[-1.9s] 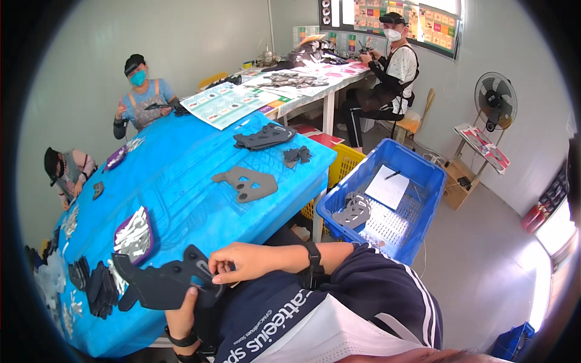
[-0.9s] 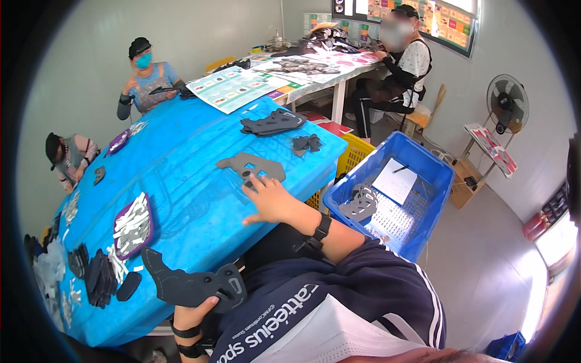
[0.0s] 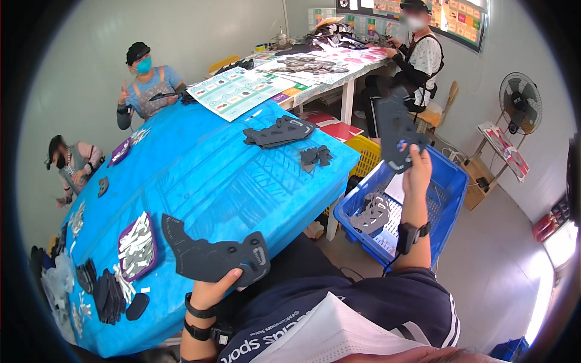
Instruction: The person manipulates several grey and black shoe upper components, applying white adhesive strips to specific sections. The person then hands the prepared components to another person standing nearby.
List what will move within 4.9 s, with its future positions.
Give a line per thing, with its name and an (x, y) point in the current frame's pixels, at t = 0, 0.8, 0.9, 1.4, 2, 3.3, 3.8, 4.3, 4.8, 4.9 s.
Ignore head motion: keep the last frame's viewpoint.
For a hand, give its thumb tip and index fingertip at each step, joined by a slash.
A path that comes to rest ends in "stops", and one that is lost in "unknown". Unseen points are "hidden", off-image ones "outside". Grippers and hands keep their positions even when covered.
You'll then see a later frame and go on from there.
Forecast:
black shoe upper panel with white logo: (216, 257) (228, 216) (230, 217) (230, 218) (230, 219) (213, 215) (214, 197) (416, 66) (398, 83) (401, 81)
grey shoe upper panel with cutouts: (398, 130) (412, 117) (410, 121) (412, 115) (415, 106) hidden hidden hidden hidden hidden
left hand: (240, 273)/(233, 254) (239, 228)/(234, 211) (240, 228)/(235, 211) (239, 228)/(235, 212) (239, 229)/(234, 212) (221, 220)/(219, 209) (221, 225)/(230, 212) (218, 217)/(232, 209) stops
right hand: (413, 147)/(411, 144) (412, 128)/(415, 126) (412, 126)/(414, 124) (415, 124)/(418, 121) (419, 117)/(421, 115) (266, 205)/(273, 213) (249, 212)/(254, 209) (411, 84)/(407, 90) (398, 90)/(397, 99) (402, 87)/(399, 96)

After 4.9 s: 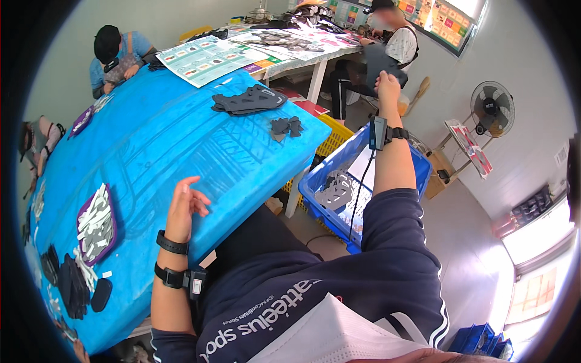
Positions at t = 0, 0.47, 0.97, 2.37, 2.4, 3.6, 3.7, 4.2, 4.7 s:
black shoe upper panel with white logo: (381, 65) (333, 69) (209, 183) (190, 292) (187, 291) (195, 304) (194, 303) (193, 298) (223, 302)
left hand: (184, 185)/(198, 179) (212, 192)/(216, 187) (221, 209)/(176, 157) (215, 297)/(205, 289) (214, 297)/(204, 289) (222, 309)/(215, 304) (222, 307)/(216, 302) (219, 306)/(214, 299) (232, 322)/(224, 313)
right hand: (381, 72)/(377, 79) (336, 77)/(340, 90) (234, 211)/(236, 202) (209, 286)/(210, 285) (207, 285)/(207, 285) (217, 297)/(214, 296) (216, 295)/(212, 295) (213, 299)/(211, 295) (245, 309)/(244, 303)

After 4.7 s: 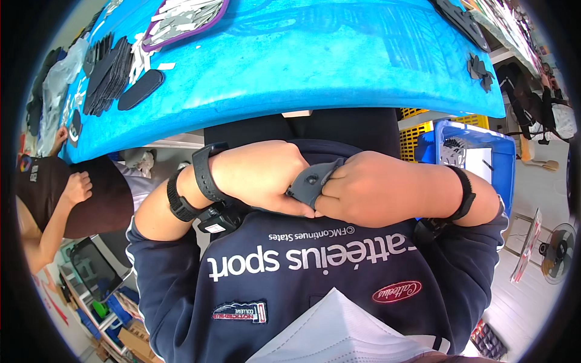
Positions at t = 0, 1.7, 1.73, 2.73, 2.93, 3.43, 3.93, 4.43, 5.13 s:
black shoe upper panel with white logo: (313, 181) (295, 156) (295, 150) (327, 156) (328, 152) (341, 154) (361, 125) (385, 72) (291, 114)
small black triangular cutout: hidden hidden hidden hidden hidden (295, 183) (318, 188) (340, 187) hidden
left hand: (304, 213)/(300, 194) (288, 203)/(226, 144) (297, 196)/(253, 155) (300, 212)/(276, 200) (302, 205)/(275, 200) (319, 179)/(309, 180) (338, 178)/(328, 167) (358, 162)/(345, 151) (259, 162)/(242, 139)
right hand: (334, 210)/(339, 201) (323, 161)/(333, 149) (317, 172)/(330, 160) (315, 205)/(315, 190) (318, 207)/(332, 192) (324, 175)/(319, 166) (341, 139)/(334, 150) (373, 103)/(349, 130) (273, 171)/(284, 137)

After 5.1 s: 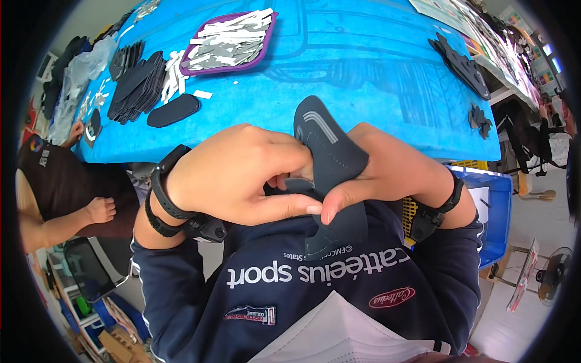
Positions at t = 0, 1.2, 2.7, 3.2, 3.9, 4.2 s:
black shoe upper panel with white logo: (332, 168) (295, 198) (385, 101) (444, 165) (447, 202) (435, 175)
left hand: (304, 203)/(289, 182) (134, 211)/(143, 206) (265, 96)/(264, 86) (353, 216)/(413, 221) (339, 235)/(376, 243) (342, 209)/(374, 215)
right hand: (322, 212)/(322, 184) (311, 207)/(294, 189) (413, 107)/(412, 85) (395, 206)/(431, 172) (378, 245)/(420, 227) (370, 219)/(412, 204)

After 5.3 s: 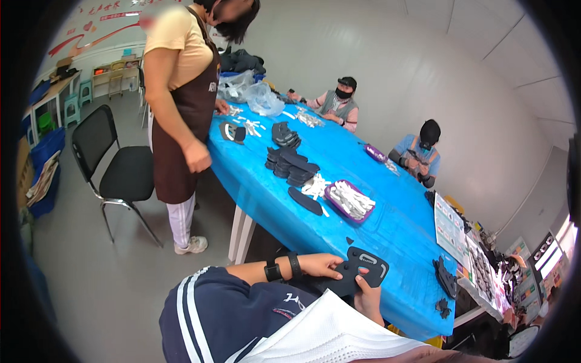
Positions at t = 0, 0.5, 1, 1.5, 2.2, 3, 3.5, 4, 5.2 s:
black shoe upper panel with white logo: (354, 274) (341, 276) (376, 181) (381, 186) (399, 212) hidden hidden (499, 348) (469, 312)
left hand: (341, 278)/(346, 275) (328, 277)/(330, 275) (358, 201)/(368, 189) (369, 203)/(380, 198) (369, 256)/(378, 242) (289, 266)/(289, 269) (285, 261)/(285, 265) (304, 260)/(313, 257) (299, 270)/(302, 270)
right hand: (357, 279)/(363, 270) (350, 280)/(353, 274) (383, 205)/(385, 197) (387, 208)/(396, 198) (412, 232)/(420, 222) unknown

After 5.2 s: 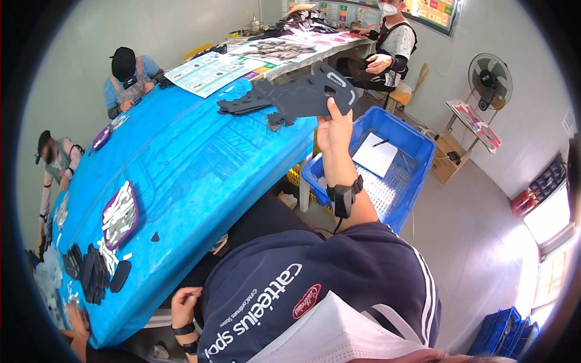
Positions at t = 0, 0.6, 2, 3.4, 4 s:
black shoe upper panel with white logo: (304, 98) (308, 106) hidden (89, 343) (91, 341)
left hand: (191, 296)/(191, 292) (169, 308)/(131, 275) unknown
right hand: (328, 101)/(336, 94) (330, 111)/(336, 105) (148, 289)/(117, 273) outside outside

